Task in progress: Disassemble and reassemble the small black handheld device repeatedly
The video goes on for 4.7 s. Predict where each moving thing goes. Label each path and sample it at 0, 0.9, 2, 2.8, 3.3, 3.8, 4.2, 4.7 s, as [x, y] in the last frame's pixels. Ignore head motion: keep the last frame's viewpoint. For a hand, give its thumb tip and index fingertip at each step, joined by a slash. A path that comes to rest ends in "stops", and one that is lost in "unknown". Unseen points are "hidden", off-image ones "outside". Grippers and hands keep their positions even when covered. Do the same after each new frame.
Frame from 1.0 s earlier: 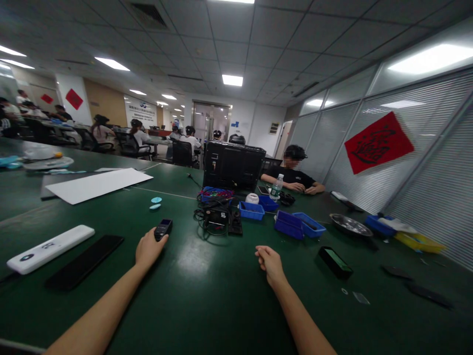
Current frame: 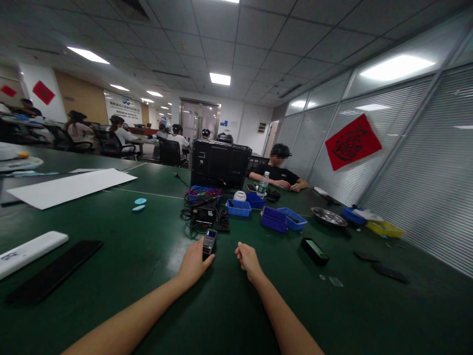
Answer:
black handheld device casing: [209, 244] [240, 245] [253, 246] [252, 245] [256, 247] [266, 244] [278, 241] [243, 249]
left hand: [212, 255]/[206, 239] [239, 270]/[239, 253] [237, 272]/[239, 259] [236, 271]/[239, 260] [236, 271]/[239, 262] [236, 271]/[239, 262] [236, 270]/[239, 262] [235, 261]/[230, 240]
right hand: [238, 242]/[237, 253] [246, 243]/[247, 251] [254, 243]/[262, 240] [251, 247]/[257, 244] [262, 242]/[264, 243] [267, 248]/[273, 245] [278, 244]/[289, 243] [251, 244]/[245, 249]

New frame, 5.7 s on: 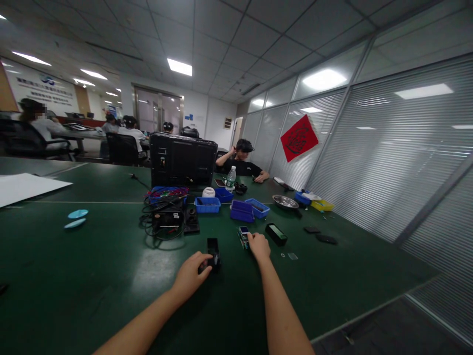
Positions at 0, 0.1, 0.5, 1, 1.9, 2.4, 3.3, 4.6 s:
green circuit board with small screen: [245, 238] [245, 237] [237, 235] [232, 240] [225, 241] [222, 241] [222, 232] [210, 252]
left hand: [209, 268]/[213, 259] [209, 269]/[214, 262] [209, 270]/[215, 263] [210, 271]/[216, 262] [211, 278]/[220, 264] [204, 263]/[202, 242] [204, 267]/[202, 245] [202, 264]/[200, 246]
right hand: [250, 233]/[252, 239] [247, 235]/[249, 239] [237, 238]/[243, 234] [237, 235]/[240, 241] [226, 244]/[225, 237] [224, 248]/[226, 240] [228, 238]/[226, 229] [215, 257]/[214, 242]

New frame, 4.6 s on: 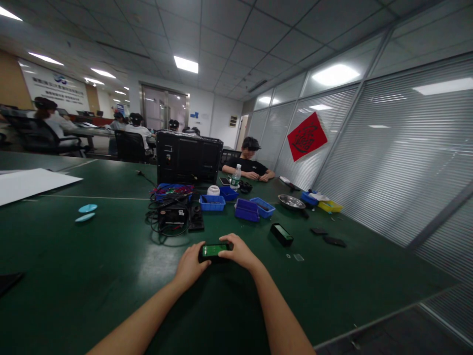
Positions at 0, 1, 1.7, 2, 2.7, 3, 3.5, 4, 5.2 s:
black handheld device casing: [215, 252] [235, 238] [228, 242] [215, 244] [227, 240] [221, 239] [215, 248] [204, 249] [208, 249]
green circuit board with small screen: [215, 250] [235, 234] [229, 238] [216, 243] hidden hidden hidden hidden hidden
left hand: [206, 262]/[205, 243] [204, 256]/[201, 239] [204, 256]/[201, 239] [203, 257]/[200, 240] [203, 257]/[201, 240] [204, 256]/[201, 240] [204, 251]/[200, 238] [208, 257]/[200, 236] [206, 251]/[202, 239]
right hand: [220, 255]/[219, 240] [241, 236]/[242, 237] [229, 239]/[234, 240] [217, 249]/[220, 240] [229, 246]/[233, 238] [219, 250]/[225, 240] [223, 239]/[222, 247] [213, 254]/[210, 248] [212, 243]/[210, 242]

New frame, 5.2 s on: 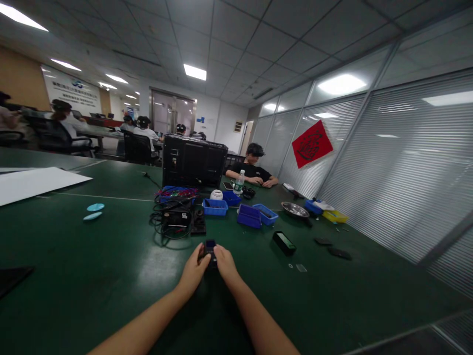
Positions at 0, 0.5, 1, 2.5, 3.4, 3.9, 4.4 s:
black handheld device casing: [210, 253] [196, 252] [170, 253] [93, 242] [111, 245] [145, 251] [194, 254]
left hand: [208, 256]/[203, 243] [199, 260]/[196, 240] [172, 261]/[167, 240] [98, 249]/[77, 235] [114, 249]/[102, 244] [144, 257]/[137, 243] [195, 267]/[189, 245]
right hand: [214, 248]/[211, 247] [218, 243]/[214, 253] [223, 242]/[219, 250] [230, 250]/[231, 244] [227, 250]/[228, 246] [227, 249]/[227, 246] [225, 248]/[223, 246]

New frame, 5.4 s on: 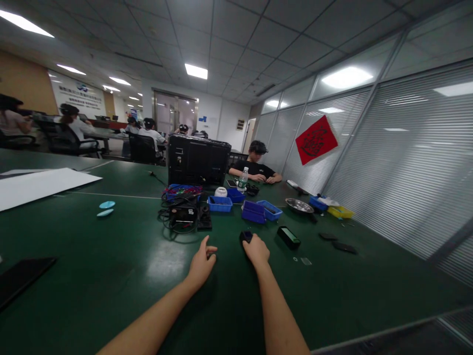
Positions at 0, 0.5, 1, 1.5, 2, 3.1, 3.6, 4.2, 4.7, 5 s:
black handheld device casing: [247, 241] [231, 240] [221, 258] [225, 259] [226, 257] stops
green circuit board with small screen: hidden [247, 239] [247, 239] [246, 238] [248, 242] [247, 238] [247, 239] [233, 244] [230, 246] [230, 248]
left hand: [212, 255]/[208, 236] [214, 256]/[210, 234] [209, 263]/[218, 244] [210, 263]/[220, 243] [211, 262]/[217, 239] [217, 263]/[219, 244] stops
right hand: [245, 241]/[251, 238] [236, 232]/[231, 236] [229, 245]/[226, 249] [245, 246]/[248, 232] [253, 236]/[253, 236] [250, 242]/[253, 237] [249, 245]/[251, 239] [240, 247]/[237, 244] [234, 254]/[233, 246] [234, 257]/[233, 248]

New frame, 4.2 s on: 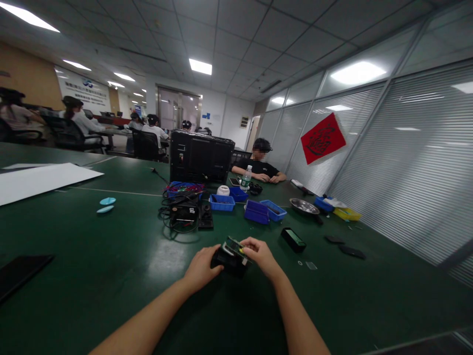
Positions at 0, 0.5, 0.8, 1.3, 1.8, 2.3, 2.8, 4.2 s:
black handheld device casing: [229, 261] [230, 261] [231, 260] [230, 259] [242, 244] [231, 247] [232, 246] [213, 257]
green circuit board with small screen: [236, 248] [233, 251] [232, 253] [231, 256] [244, 241] [232, 249] hidden hidden
left hand: [220, 268]/[221, 246] [219, 268]/[222, 246] [219, 267]/[221, 246] [218, 267]/[220, 246] [218, 264]/[219, 244] [218, 264]/[220, 245] [215, 261]/[217, 242] [214, 250]/[207, 237]
right hand: [242, 249]/[240, 246] [236, 257]/[235, 248] [236, 260]/[235, 251] [234, 271]/[232, 253] [243, 244]/[248, 242] [234, 258]/[235, 243] [237, 253]/[238, 241] [225, 250]/[224, 248]

